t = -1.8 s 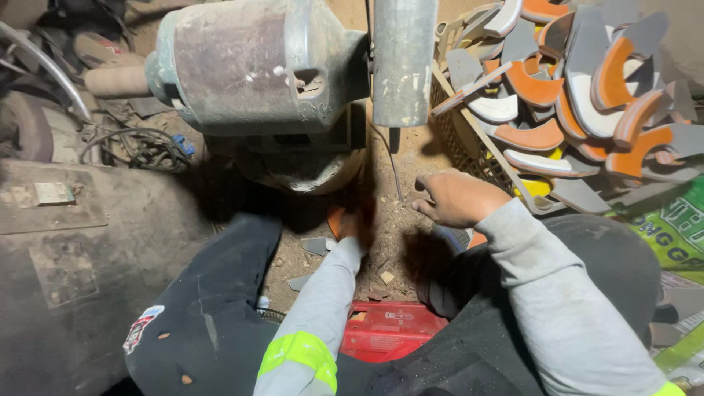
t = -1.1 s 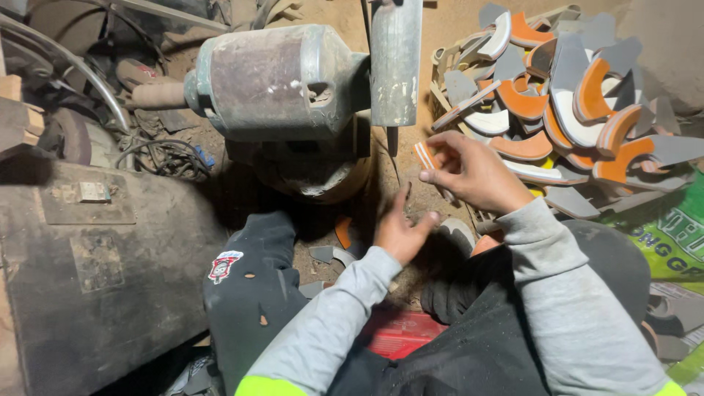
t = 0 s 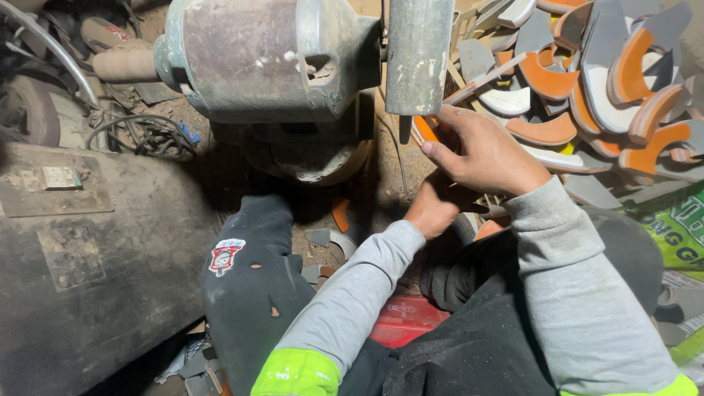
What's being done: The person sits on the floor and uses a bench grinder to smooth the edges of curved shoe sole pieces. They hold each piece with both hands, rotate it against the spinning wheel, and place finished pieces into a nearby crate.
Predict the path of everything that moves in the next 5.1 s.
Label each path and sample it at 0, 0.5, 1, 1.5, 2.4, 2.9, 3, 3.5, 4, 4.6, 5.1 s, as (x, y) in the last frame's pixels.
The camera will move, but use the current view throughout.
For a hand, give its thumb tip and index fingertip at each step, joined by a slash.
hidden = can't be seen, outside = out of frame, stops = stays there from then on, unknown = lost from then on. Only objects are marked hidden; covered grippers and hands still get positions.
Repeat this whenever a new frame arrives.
stack of curved orange and gray sole pieces: (430, 139) (428, 151) (422, 153) (420, 147) (421, 144) (423, 155) (425, 158) (458, 186) (454, 179) (426, 140) (423, 137)
left hand: (469, 196)/(472, 174) (453, 187)/(460, 179) (427, 170)/(436, 181) (412, 152)/(439, 159) (411, 145)/(432, 159) (426, 170)/(436, 182) (432, 177)/(442, 185) (491, 209)/(469, 182) (489, 223)/(491, 212) (483, 192)/(490, 173) (485, 182)/(493, 167)
right hand: (426, 148)/(428, 119) (432, 129)/(436, 121) (421, 115)/(427, 107) (422, 113)/(432, 103) (419, 101)/(435, 109) (423, 122)/(432, 113) (425, 124)/(433, 107) (458, 173)/(431, 154) (450, 158)/(442, 132) (440, 146)/(442, 122) (436, 136)/(433, 107)

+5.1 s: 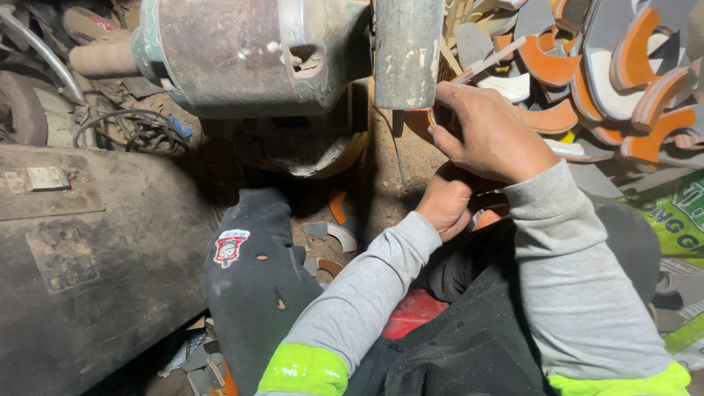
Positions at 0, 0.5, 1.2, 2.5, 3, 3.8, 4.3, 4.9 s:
stack of curved orange and gray sole pieces: (422, 128) (419, 128) (415, 130) (435, 149) (419, 139) (419, 123) (429, 156) (426, 150)
left hand: (489, 173)/(497, 157) (462, 180)/(471, 157) (419, 157)/(426, 137) (441, 196)/(444, 184) (440, 166)/(450, 160) (426, 136)/(436, 138) (477, 188)/(492, 187) (459, 184)/(466, 186)
right hand: (436, 127)/(432, 95) (427, 112)/(441, 100) (419, 83)/(433, 77) (445, 131)/(441, 137) (423, 103)/(440, 104) (420, 65)/(440, 71) (421, 133)/(439, 130) (424, 111)/(440, 117)

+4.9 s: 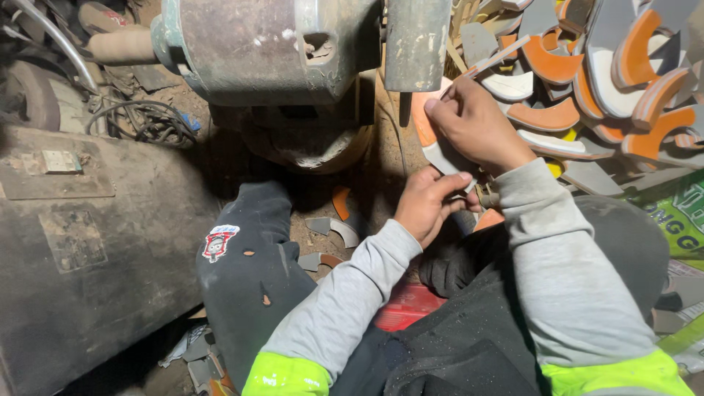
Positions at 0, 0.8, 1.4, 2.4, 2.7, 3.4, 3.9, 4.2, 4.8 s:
stack of curved orange and gray sole pieces: (431, 141) (437, 136) (451, 144) (426, 116) (423, 120) (436, 122) (445, 133) (438, 132) (430, 116)
left hand: (462, 175)/(469, 177) (490, 171)/(496, 179) (487, 181)/(489, 168) (486, 168)/(493, 153) (456, 166)/(467, 147) (457, 167)/(454, 155) (461, 175)/(441, 146) (478, 168)/(468, 149) (491, 164)/(496, 152)
right hand: (430, 103)/(445, 109) (434, 107)/(455, 107) (452, 137)/(446, 120) (434, 112)/(451, 100) (426, 97)/(444, 83) (441, 88)/(445, 103) (442, 136)/(431, 104) (436, 140)/(427, 108) (427, 121)/(426, 95)

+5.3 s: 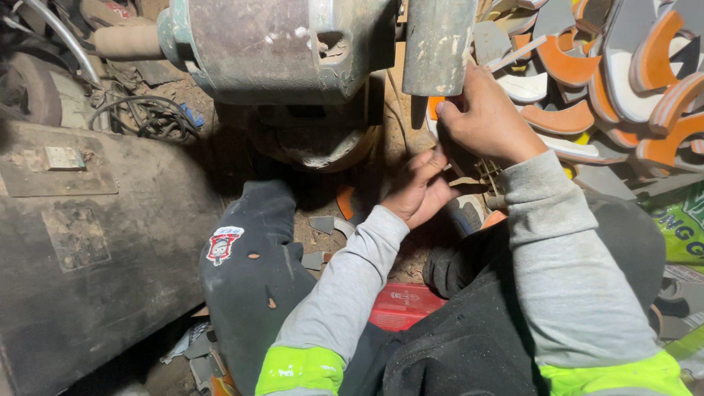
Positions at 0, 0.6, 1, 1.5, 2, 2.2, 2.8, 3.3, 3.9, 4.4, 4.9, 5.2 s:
stack of curved orange and gray sole pieces: (436, 119) (435, 116) (465, 153) (477, 147) (451, 129) (440, 115) (433, 109) (444, 125) (443, 127) (434, 132) (430, 123) (428, 124)
left hand: (442, 152)/(463, 146) (445, 137)/(464, 126) (488, 199)/(472, 178) (483, 190)/(462, 184) (489, 183)/(491, 178) (486, 174)/(493, 176) (482, 169)/(490, 166) (481, 188)/(482, 185) (469, 182)/(467, 175) (432, 162)/(424, 155) (425, 152)/(411, 145) (424, 152)/(403, 147)
right hand: (443, 105)/(443, 71) (443, 89)/(450, 53) (474, 149)/(466, 140) (472, 130)/(464, 117) (448, 117)/(444, 114) (437, 100)/(430, 88) (437, 95)/(439, 91) (444, 121)/(437, 105) (441, 118)/(441, 119) (449, 120)/(460, 86) (442, 103)/(459, 59) (439, 103)/(456, 61)

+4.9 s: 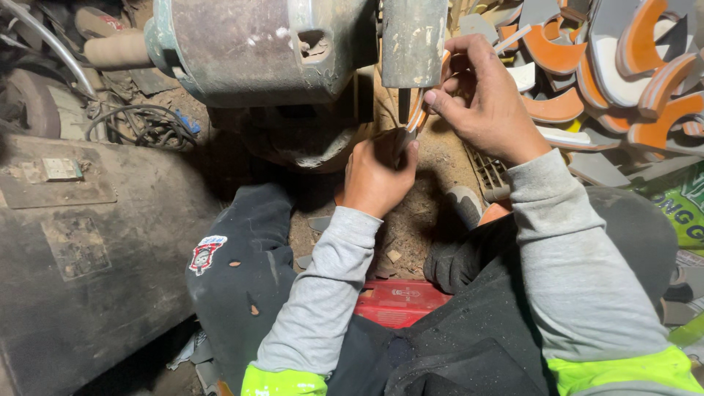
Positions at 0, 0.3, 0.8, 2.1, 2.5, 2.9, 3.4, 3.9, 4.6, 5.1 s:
stack of curved orange and gray sole pieces: (418, 117) (416, 117) (411, 125) (415, 120) (411, 127) (395, 155) (415, 136) (403, 135) (385, 143) (394, 136)
left hand: (415, 145)/(402, 140) (414, 146)/(394, 142) (393, 161)/(388, 153) (417, 149)/(408, 142) (396, 159)/(392, 145) (366, 182)/(363, 181) (383, 168)/(387, 160) (370, 154)/(371, 161) (365, 158)/(365, 144) (367, 146)/(369, 145)
right hand: (428, 96)/(443, 52) (425, 96)/(440, 53) (420, 109)/(436, 77) (425, 102)/(438, 50) (417, 111)/(435, 70) (407, 150)/(426, 126) (447, 115)/(454, 89) (430, 105)/(442, 82) (430, 135)/(437, 115) (433, 102)/(442, 90)

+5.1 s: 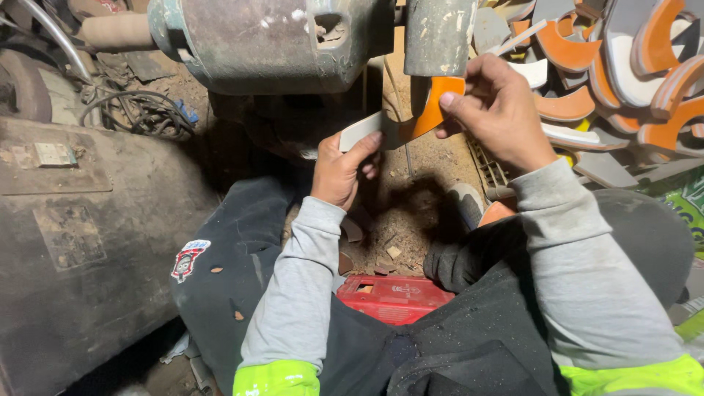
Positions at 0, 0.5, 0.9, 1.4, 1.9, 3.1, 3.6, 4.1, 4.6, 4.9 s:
stack of curved orange and gray sole pieces: (405, 129) (386, 153) (424, 125) (396, 140) (394, 150) (407, 132) (382, 147) (425, 120) (412, 127) (399, 141)
left hand: (377, 138)/(378, 138) (362, 160)/(360, 150) (387, 140)/(398, 133) (362, 145)/(370, 140) (370, 154)/(372, 146) (370, 135)/(378, 125) (355, 142)/(354, 125) (389, 136)/(408, 130) (375, 137)/(391, 131) (366, 145)/(378, 140)
right hand: (447, 95)/(457, 83) (427, 151)/(429, 141) (466, 84)/(465, 71) (434, 112)/(438, 102) (438, 141)/(440, 133) (441, 93)/(448, 99) (427, 157)/(426, 152) (466, 74)/(476, 85) (450, 85)/(463, 95) (436, 109)/(451, 123)

